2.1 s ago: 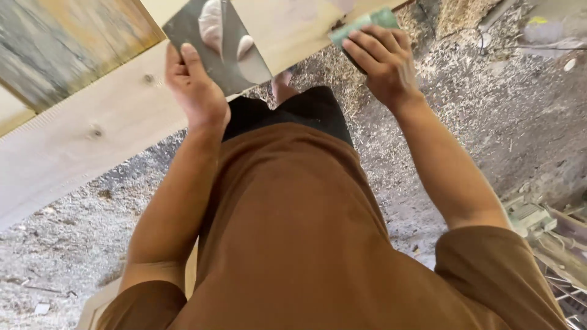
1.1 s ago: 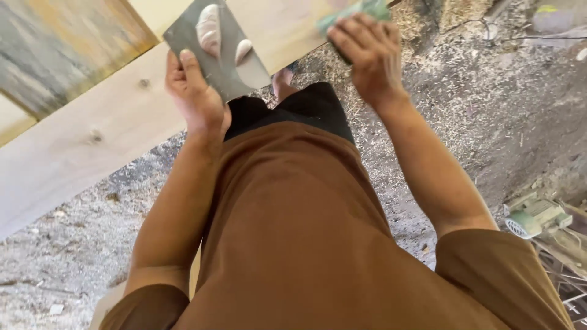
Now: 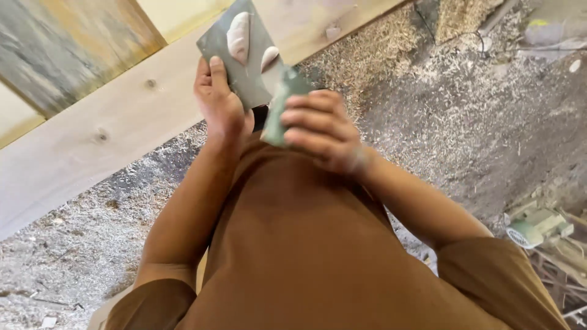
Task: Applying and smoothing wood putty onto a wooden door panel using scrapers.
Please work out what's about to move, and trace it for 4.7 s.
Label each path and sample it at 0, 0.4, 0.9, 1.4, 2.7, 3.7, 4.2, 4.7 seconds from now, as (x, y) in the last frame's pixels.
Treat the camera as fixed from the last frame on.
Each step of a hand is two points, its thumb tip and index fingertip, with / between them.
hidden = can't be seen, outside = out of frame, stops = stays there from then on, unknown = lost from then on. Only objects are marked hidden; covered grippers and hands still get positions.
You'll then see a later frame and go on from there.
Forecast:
wide gray metal scraper plate: (241, 57) (260, 68) (210, 87) (214, 103) (267, 87) (402, 4) outside outside
dark green putty scraper: (290, 108) (357, 59) (355, 12) (392, 20) (375, 4) (481, 73) outside outside
left hand: (208, 59)/(221, 47) (224, 56)/(238, 45) (178, 85)/(189, 72) (188, 117)/(199, 108) (237, 96)/(246, 83) (365, 8)/outside outside outside
right hand: (301, 126)/(296, 120) (340, 78)/(329, 81) (354, 34)/(342, 40) (390, 21)/(377, 24) (380, 20)/(365, 9) (470, 81)/(481, 64) outside outside

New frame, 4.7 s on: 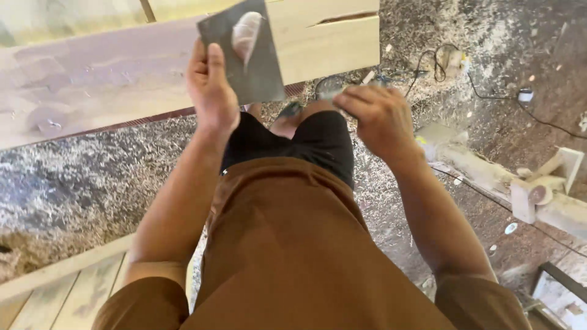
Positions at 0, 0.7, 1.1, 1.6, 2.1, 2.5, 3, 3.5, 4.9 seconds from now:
wide gray metal scraper plate: (242, 54) (220, 72) (216, 75) (218, 72) (212, 83) (230, 75) (304, 64) (323, 57) (316, 41)
dark green putty scraper: (353, 94) (346, 58) (324, 37) (334, 72) (312, 36) (286, 98) (397, 30) (391, 45) (422, 63)
left hand: (214, 48)/(228, 36) (189, 74)/(192, 56) (186, 79)/(190, 61) (188, 74)/(194, 56) (183, 86)/(188, 70) (200, 83)/(202, 64) (271, 53)/(283, 35) (298, 45)/(307, 24) (286, 43)/(294, 21)
right hand: (352, 103)/(334, 101) (355, 71)/(339, 44) (338, 46)/(321, 29) (337, 84)/(317, 60) (312, 42)/(302, 24) (298, 120)/(276, 112) (389, 41)/(375, 37) (388, 66)/(369, 56) (416, 83)/(444, 60)

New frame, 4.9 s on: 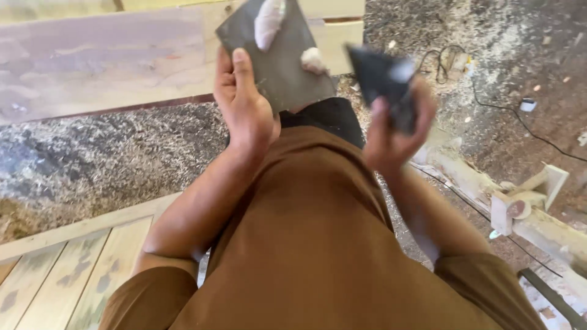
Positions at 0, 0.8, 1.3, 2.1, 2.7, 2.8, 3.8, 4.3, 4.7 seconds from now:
wide gray metal scraper plate: (277, 53) (283, 52) (257, 38) (227, 58) (218, 69) (220, 68) (277, 63) (262, 34) (245, 46)
dark green putty scraper: (383, 84) (355, 51) (362, 48) (318, 68) (330, 25) (310, 24) (362, 56) (366, 78) (367, 43)
left hand: (245, 53)/(254, 31) (248, 46)/(254, 28) (226, 25)/(238, 20) (198, 57)/(213, 58) (191, 68)/(202, 56) (193, 68)/(203, 55) (244, 57)/(257, 38) (233, 23)/(243, 9) (214, 42)/(227, 32)
right hand: (378, 103)/(403, 85) (356, 61)/(336, 51) (358, 65)/(341, 49) (328, 83)/(314, 50) (327, 26)/(325, 22) (315, 33)/(305, 23) (361, 65)/(345, 62) (359, 89)/(346, 85) (357, 64)/(346, 39)

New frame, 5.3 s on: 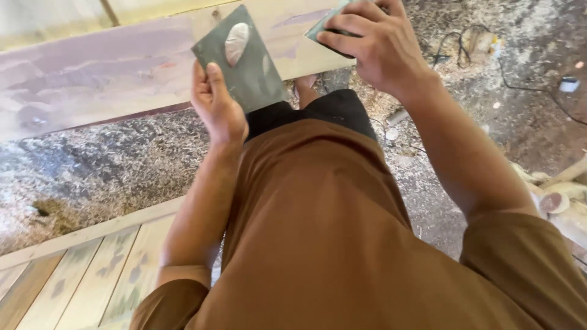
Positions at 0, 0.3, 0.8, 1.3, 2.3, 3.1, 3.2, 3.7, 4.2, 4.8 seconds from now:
wide gray metal scraper plate: (240, 62) (269, 71) (216, 49) (209, 111) (312, 129) (346, 132) (342, 135) (325, 140) (330, 121) (384, 47)
dark green putty scraper: (337, 26) (312, 66) (367, 23) (308, 10) (340, 10) (355, 7) (358, 4) outside outside outside
left hand: (210, 66)/(219, 52) (245, 69)/(253, 54) (183, 41)/(200, 34) (183, 117)/(192, 107) (300, 150)/(295, 141) (335, 152)/(331, 141) (330, 155)/(326, 144) (307, 160)/(313, 154) (309, 144)/(316, 139) (353, 74)/(347, 54)
right hand: (351, 46)/(329, 43) (313, 64)/(289, 61) (366, 46)/(346, 51) (329, 12)/(316, 24) outside/(335, 10) outside/(368, 6) unknown

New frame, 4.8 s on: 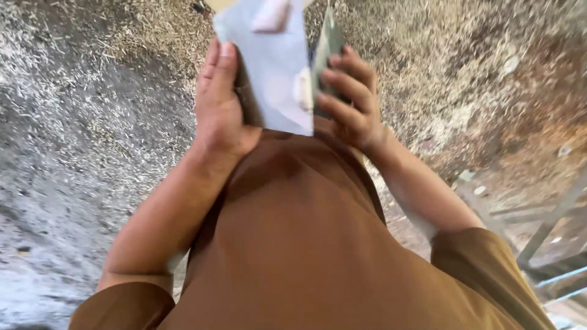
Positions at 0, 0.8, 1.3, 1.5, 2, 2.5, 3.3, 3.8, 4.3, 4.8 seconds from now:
wide gray metal scraper plate: (269, 62) outside outside outside outside outside outside outside hidden hidden
dark green putty scraper: (328, 57) (281, 51) (270, 55) (289, 88) (281, 108) outside hidden hidden hidden hidden
left hand: (224, 46)/(239, 28) outside outside outside outside outside outside outside unknown
right hand: (314, 108)/(318, 99) (275, 56)/(296, 41) (263, 58)/(283, 41) (286, 97)/(301, 79) (293, 114)/(306, 90) (65, 29)/outside unknown

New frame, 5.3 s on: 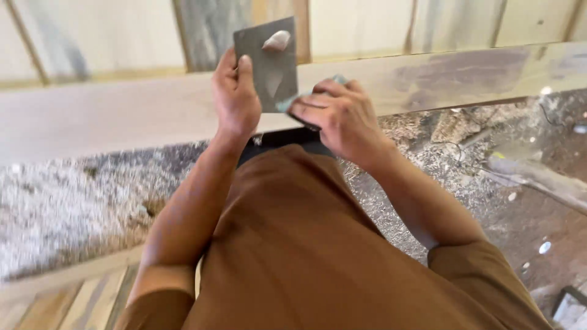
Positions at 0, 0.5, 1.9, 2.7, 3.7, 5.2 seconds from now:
wide gray metal scraper plate: (269, 66) (221, 61) (217, 102) (207, 92) (12, 147) (42, 122)
dark green putty scraper: (310, 103) hidden (368, 22) (302, 36) (166, 65) (86, 161)
left hand: (240, 64)/(250, 57) (195, 64)/(200, 51) (187, 107)/(188, 92) (176, 106)/(172, 81) outside (37, 149)/(27, 124)

